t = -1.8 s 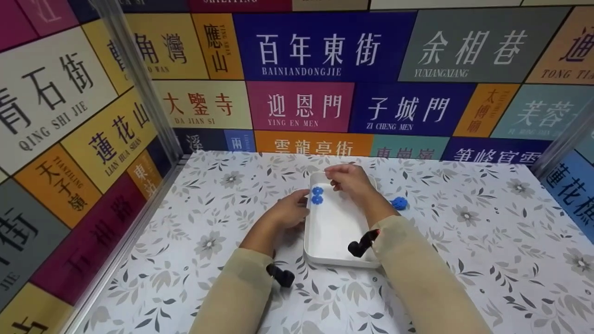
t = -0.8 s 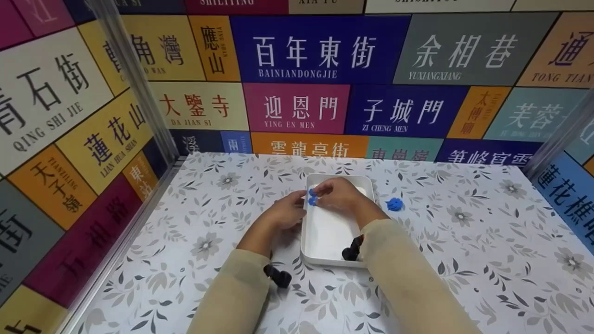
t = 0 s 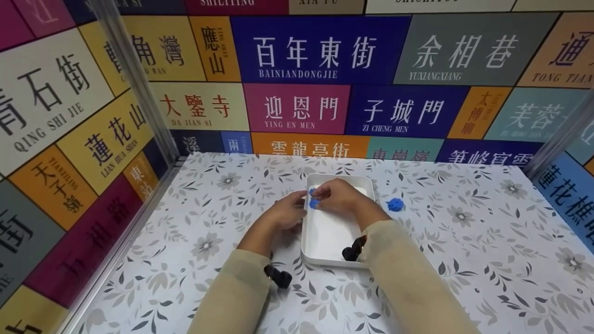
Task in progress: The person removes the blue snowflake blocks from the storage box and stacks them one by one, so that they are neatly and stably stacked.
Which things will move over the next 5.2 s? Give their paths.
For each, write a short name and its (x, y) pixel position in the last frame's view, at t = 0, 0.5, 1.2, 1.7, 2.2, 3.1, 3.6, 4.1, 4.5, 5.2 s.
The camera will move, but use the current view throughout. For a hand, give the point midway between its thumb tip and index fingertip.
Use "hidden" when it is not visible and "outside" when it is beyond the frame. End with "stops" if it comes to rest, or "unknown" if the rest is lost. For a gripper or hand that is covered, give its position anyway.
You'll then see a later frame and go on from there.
blue snowflake block: (314, 204) (314, 204) (316, 201) (316, 202) (316, 203) (315, 204) (315, 199) (335, 185) (379, 185) (400, 199)
right hand: (320, 197) (321, 198) (322, 198) (321, 199) (322, 199) (321, 200) (321, 191) (343, 177) (387, 175) (410, 189)

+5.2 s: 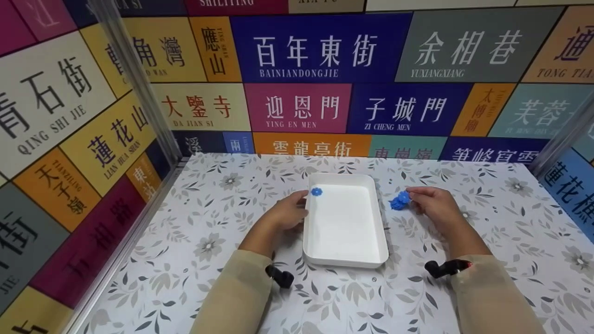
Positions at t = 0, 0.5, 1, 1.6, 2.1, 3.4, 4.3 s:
right hand: (412, 188) (411, 190) (409, 189) (409, 189) (407, 180) (330, 165) (325, 183)

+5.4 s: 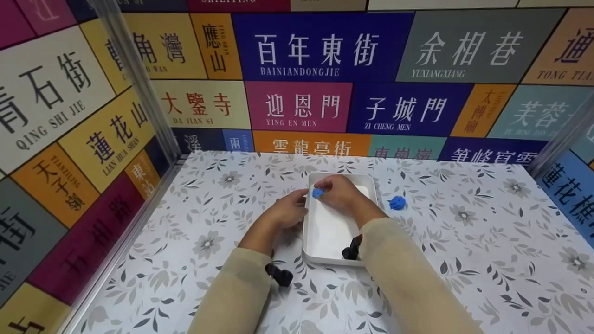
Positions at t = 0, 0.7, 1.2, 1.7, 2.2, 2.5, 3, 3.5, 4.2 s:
blue snowflake block: (317, 193) (319, 185) (329, 163) (375, 171) (402, 188) (403, 197) (399, 199) stops
right hand: (322, 187) (327, 176) (339, 155) (386, 163) (413, 181) (413, 188) (410, 189) stops

